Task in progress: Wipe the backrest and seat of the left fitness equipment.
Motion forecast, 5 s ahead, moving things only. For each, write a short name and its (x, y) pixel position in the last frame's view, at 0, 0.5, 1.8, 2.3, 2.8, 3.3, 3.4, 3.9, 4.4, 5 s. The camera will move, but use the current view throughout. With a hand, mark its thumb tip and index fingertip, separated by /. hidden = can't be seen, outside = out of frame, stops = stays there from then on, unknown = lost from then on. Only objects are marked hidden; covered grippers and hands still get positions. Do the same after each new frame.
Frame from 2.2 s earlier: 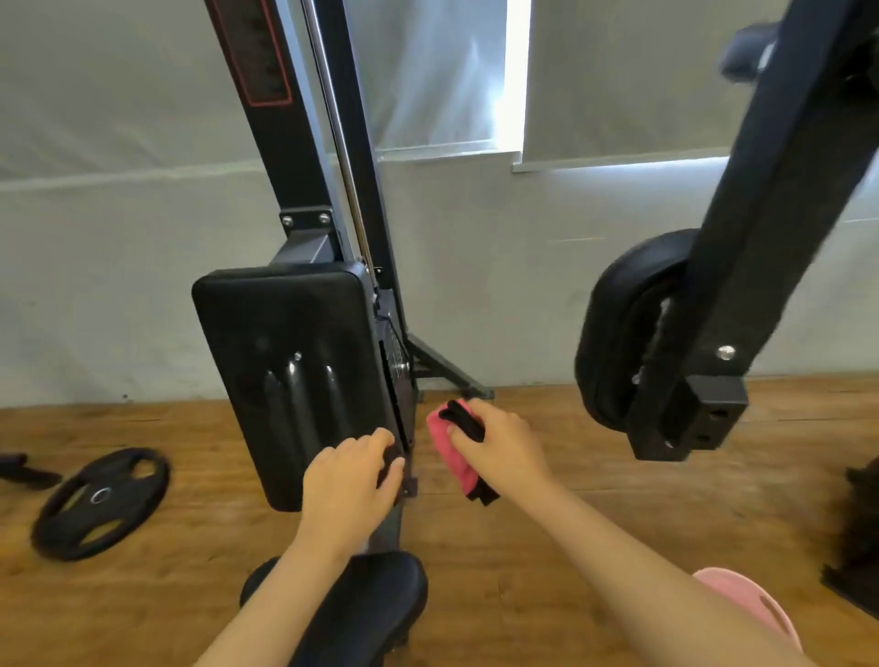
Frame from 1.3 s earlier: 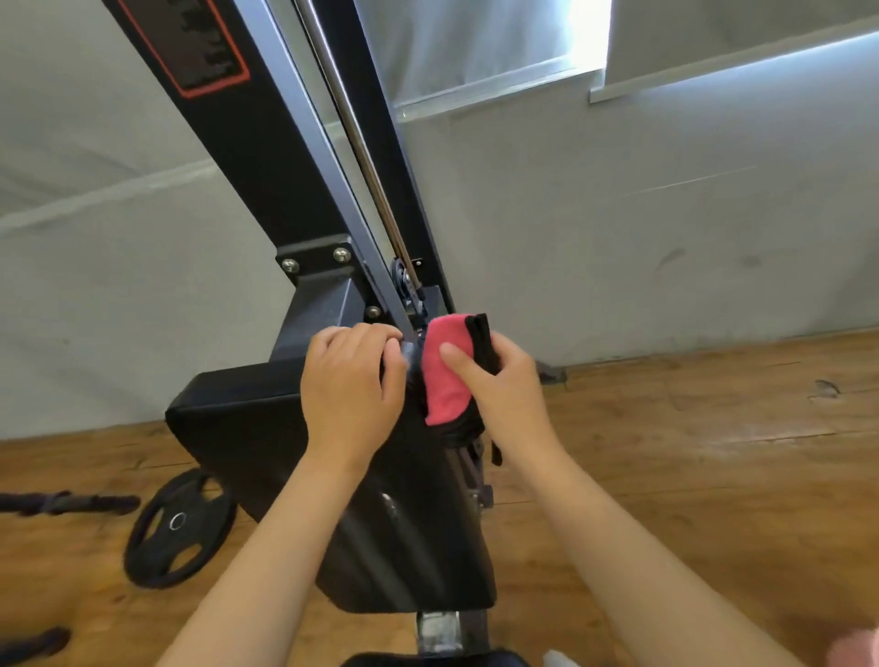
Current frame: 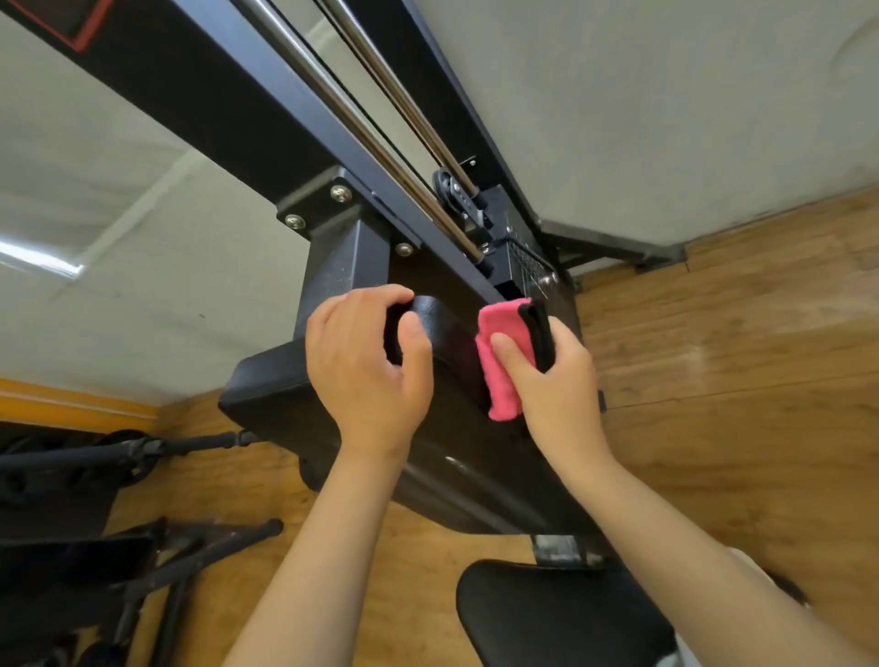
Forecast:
pink and black cleaning cloth: (511, 351) (495, 364) (551, 418) (545, 432) (578, 449) (567, 454) (573, 461) (614, 496) (615, 504) (599, 487)
left hand: (398, 305)/(411, 295) (395, 307)/(411, 296) (488, 325)/(462, 292) (505, 346)/(492, 338) (521, 352)/(492, 341) (533, 359)/(494, 348) stops
right hand: (493, 334)/(501, 321) (476, 350)/(490, 330) (547, 401)/(549, 390) (539, 417)/(543, 404) (572, 433)/(577, 422) (558, 442)/(570, 429) (565, 451)/(579, 438) (605, 487)/(621, 483) (607, 513)/(618, 487) (597, 493)/(591, 476)

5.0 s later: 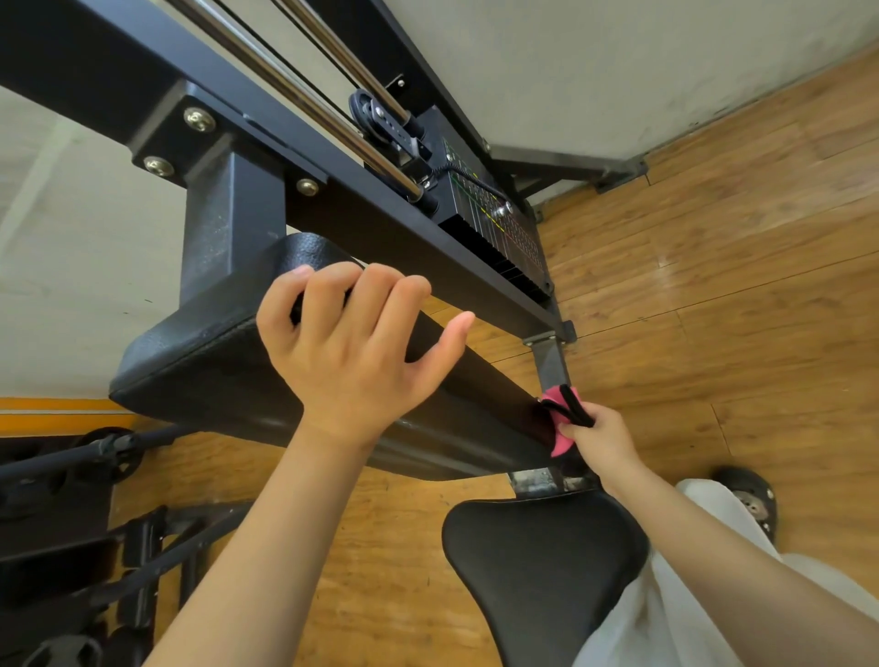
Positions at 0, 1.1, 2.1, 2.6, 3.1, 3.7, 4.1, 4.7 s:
pink and black cleaning cloth: (562, 417) (541, 402) (581, 448) (562, 438) (501, 400) (491, 390) (515, 481) (551, 498)
left hand: (450, 290)/(403, 286) (444, 282)/(399, 279) (443, 288)/(400, 288) (443, 286)/(399, 287) (444, 283)/(400, 285) (391, 428)/(390, 407) (498, 484)/(506, 473) (536, 496)/(530, 490)
right hand: (560, 423)/(554, 407) (535, 406)/(531, 381) (587, 439)/(582, 429) (565, 420)/(553, 411) (501, 372)/(483, 371) (484, 366)/(469, 340) (515, 485)/(504, 455) (565, 499)/(571, 499)

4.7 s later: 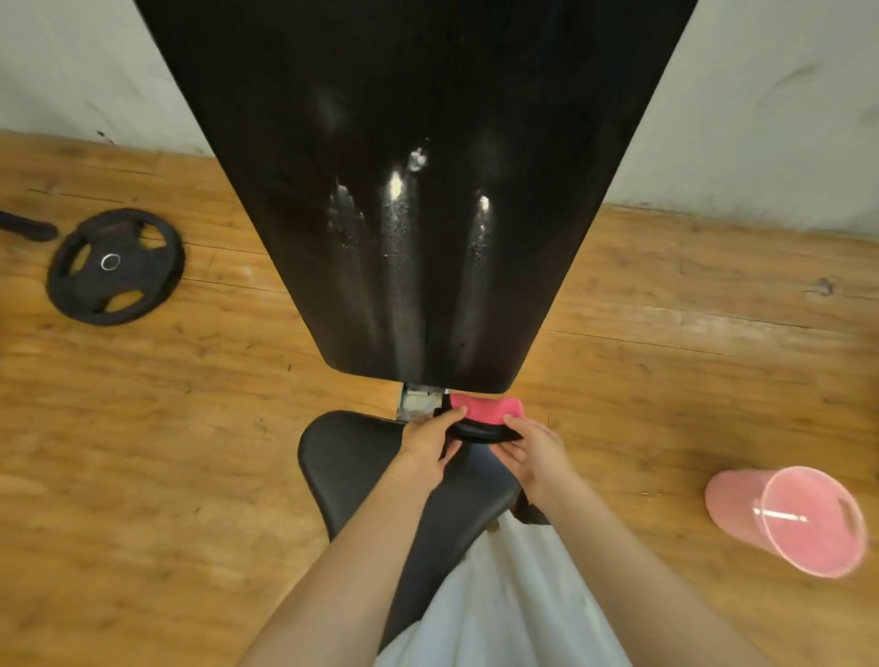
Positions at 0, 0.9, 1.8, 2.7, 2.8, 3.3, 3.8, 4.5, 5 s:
pink and black cleaning cloth: (483, 417) (476, 421) (470, 423) (450, 409) (443, 408) (378, 398) (332, 388) (275, 389) (267, 337)
left hand: (469, 410)/(458, 405) (465, 421)/(469, 414) (467, 429)/(464, 424) (444, 411)/(445, 394) (436, 410)/(437, 393) (370, 402)/(373, 388) (326, 389)/(330, 372) (262, 405)/(262, 387) (263, 357)/(264, 341)
right hand: (500, 419)/(507, 421) (487, 400)/(480, 401) (484, 414)/(472, 415) (465, 407)/(459, 395) (458, 406)/(450, 392) (391, 396)/(386, 378) (340, 387)/(338, 366) (275, 394)/(276, 366) (251, 334)/(261, 292)

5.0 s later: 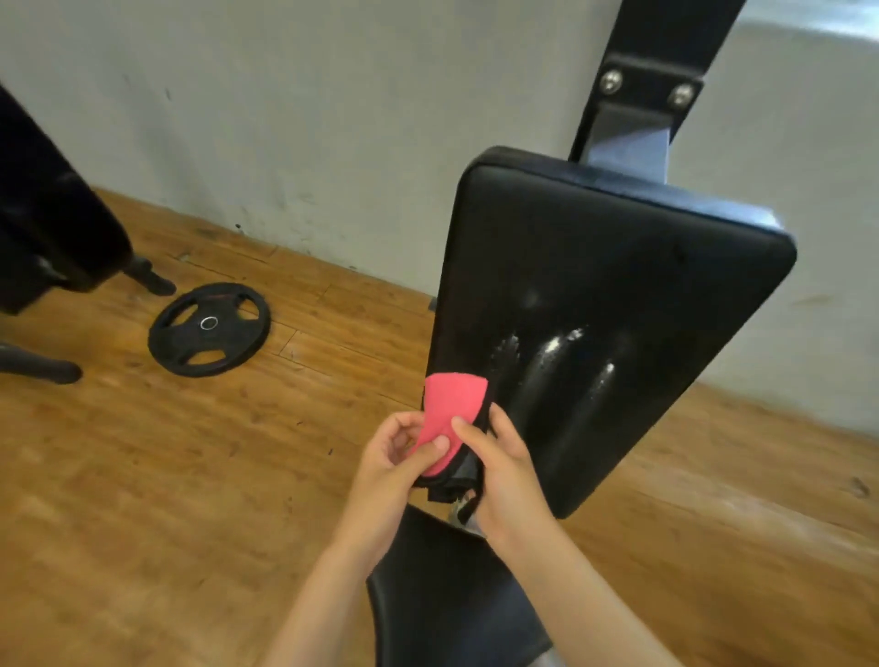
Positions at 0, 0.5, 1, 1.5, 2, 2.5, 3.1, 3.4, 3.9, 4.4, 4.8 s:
pink and black cleaning cloth: (453, 424) (469, 322) (491, 145) (484, 139) (483, 148) (467, 157) (470, 178) (453, 229) (480, 177) (468, 266) (514, 149)
left hand: (453, 438)/(440, 425) (486, 296)/(466, 270) (505, 134)/(474, 121) (511, 123)/(437, 102) (510, 145)/(468, 138) (464, 123)/(442, 89) (483, 155)/(456, 164) (460, 214)/(447, 221) (487, 157)/(466, 162) (485, 266)/(477, 254) (528, 145)/(501, 152)
right hand: (449, 420)/(455, 392) (515, 303)/(512, 258) (683, 183)/(674, 187) (714, 169)/(694, 195) (708, 174)/(695, 194) (710, 173)/(696, 194) (711, 171)/(696, 193) (714, 169)/(698, 193) (689, 172)/(696, 194) (667, 183)/(693, 196) (666, 184)/(689, 197)

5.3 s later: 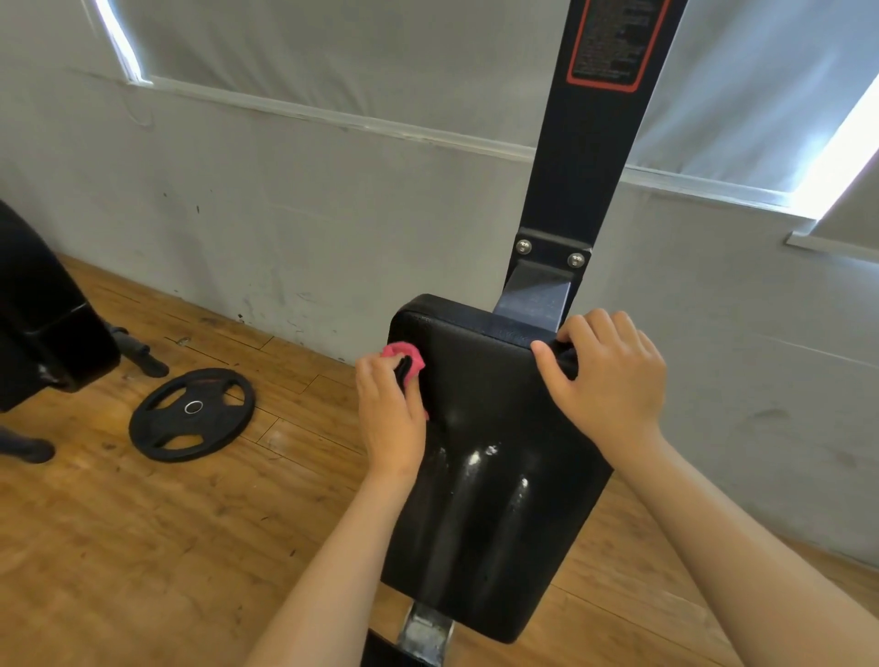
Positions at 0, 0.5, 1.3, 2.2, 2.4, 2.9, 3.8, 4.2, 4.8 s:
pink and black cleaning cloth: (405, 363) (435, 315) (452, 315) (473, 323) (475, 341) (455, 335) (483, 402) (528, 372) (548, 366)
left hand: (414, 367)/(404, 358) (445, 318)/(432, 310) (462, 311)/(452, 300) (483, 327)/(479, 309) (486, 347)/(479, 326) (459, 352)/(461, 322) (483, 415)/(489, 384) (526, 390)/(532, 360) (547, 380)/(558, 348)
right hand: (540, 335)/(567, 343) (542, 335)/(569, 343) (542, 334)/(569, 342) (542, 335)/(570, 342) (540, 335)/(569, 343) (542, 334)/(570, 341) (603, 341)/(584, 345) stops

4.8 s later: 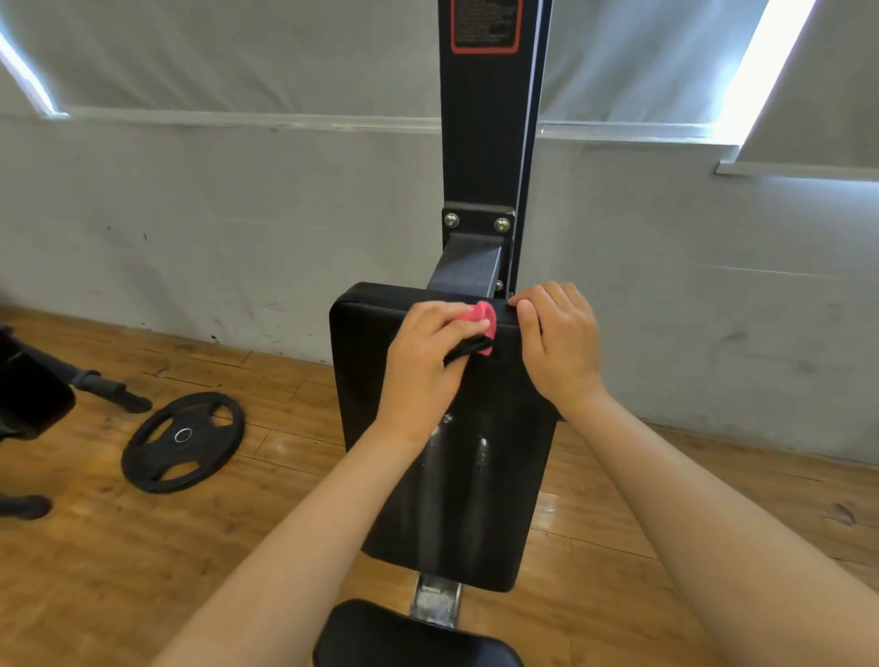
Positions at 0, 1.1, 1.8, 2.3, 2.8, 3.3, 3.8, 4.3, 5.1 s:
pink and black cleaning cloth: (477, 330) (486, 376) (530, 345) (495, 327) (494, 401) (511, 387) (538, 352) (527, 413) (518, 353)
left hand: (477, 344)/(482, 311) (495, 365)/(475, 358) (449, 274)/(451, 279) (446, 278)/(441, 269) (449, 282)/(441, 280) (449, 284)/(440, 285) (451, 283)/(441, 287) (449, 283)/(439, 292) (446, 282)/(437, 296)
right hand: (527, 295)/(515, 307) (475, 419)/(480, 389) (526, 364)/(537, 333) (518, 354)/(507, 312) (520, 414)/(500, 386) (533, 405)/(518, 377) (567, 366)/(551, 332) (530, 439)/(525, 406) (525, 384)/(525, 345)

